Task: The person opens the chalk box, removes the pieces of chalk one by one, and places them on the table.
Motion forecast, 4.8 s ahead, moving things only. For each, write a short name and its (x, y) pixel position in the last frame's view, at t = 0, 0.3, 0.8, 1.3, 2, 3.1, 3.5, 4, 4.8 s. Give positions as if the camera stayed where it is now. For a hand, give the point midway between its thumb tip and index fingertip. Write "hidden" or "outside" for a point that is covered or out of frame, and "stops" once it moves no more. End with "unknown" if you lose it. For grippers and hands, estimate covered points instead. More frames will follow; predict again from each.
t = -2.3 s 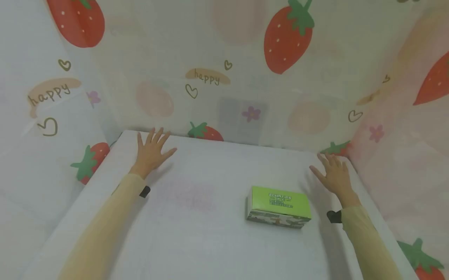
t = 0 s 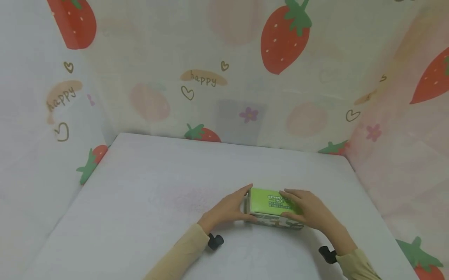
right hand: (274, 200) (274, 201) (276, 201) (278, 198) (282, 189) (287, 170) (290, 170) (284, 187) (271, 201)

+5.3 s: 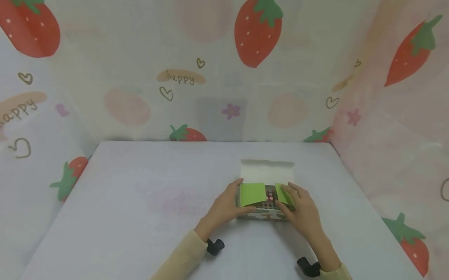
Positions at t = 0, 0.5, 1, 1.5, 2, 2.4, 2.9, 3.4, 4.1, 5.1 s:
left hand: (244, 189) (244, 193) (243, 196) (239, 197) (235, 199) (235, 199) (235, 202) (238, 206) (254, 195) (254, 185)
right hand: (273, 191) (284, 187) (291, 187) (297, 187) (299, 183) (301, 183) (299, 187) (308, 180) (275, 178) (271, 181)

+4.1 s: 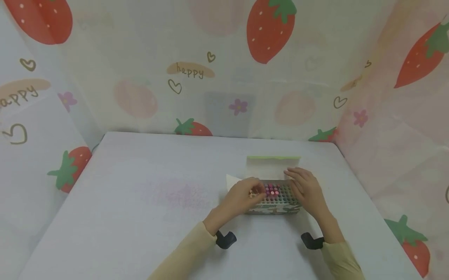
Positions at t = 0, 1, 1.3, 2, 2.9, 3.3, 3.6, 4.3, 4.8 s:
red chalk stick: hidden hidden hidden hidden (281, 180) (282, 179) (278, 179) (257, 174) (236, 175)
left hand: (260, 191) (259, 181) (262, 181) (274, 180) (273, 180) (275, 173) (271, 168) (251, 163) (230, 162)

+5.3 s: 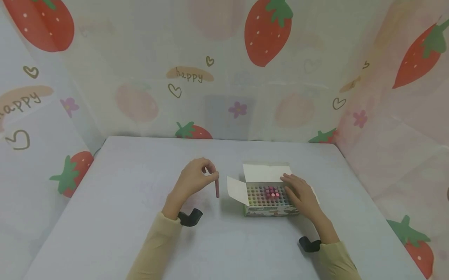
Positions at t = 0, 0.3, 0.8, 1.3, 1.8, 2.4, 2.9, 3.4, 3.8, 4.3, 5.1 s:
red chalk stick: (217, 187) (214, 196) (212, 203) stops
left hand: (213, 172) (211, 180) (210, 187) (210, 187) (211, 186) (221, 166) (249, 173) (268, 183) (270, 184) (269, 184) (271, 179)

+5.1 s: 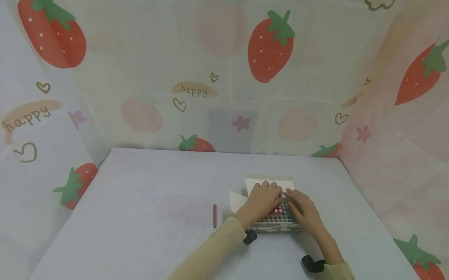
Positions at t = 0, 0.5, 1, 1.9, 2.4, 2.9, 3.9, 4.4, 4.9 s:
purple chalk stick: (279, 198) (279, 197) (272, 191) (230, 183) (217, 200) (211, 214) stops
left hand: (274, 193) (273, 187) (264, 179) (225, 172) (213, 186) (210, 197) (213, 191) (239, 183) (267, 196)

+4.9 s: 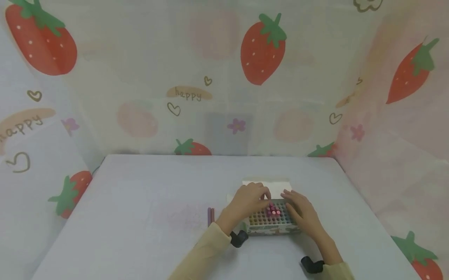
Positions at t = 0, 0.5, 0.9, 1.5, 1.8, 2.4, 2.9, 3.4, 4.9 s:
pinkish mauve chalk stick: hidden hidden hidden hidden hidden (276, 201) (274, 198) (256, 189) (204, 208)
left hand: (264, 197) (270, 202) (271, 202) (273, 200) (273, 199) (273, 195) (269, 188) (251, 178) (203, 192)

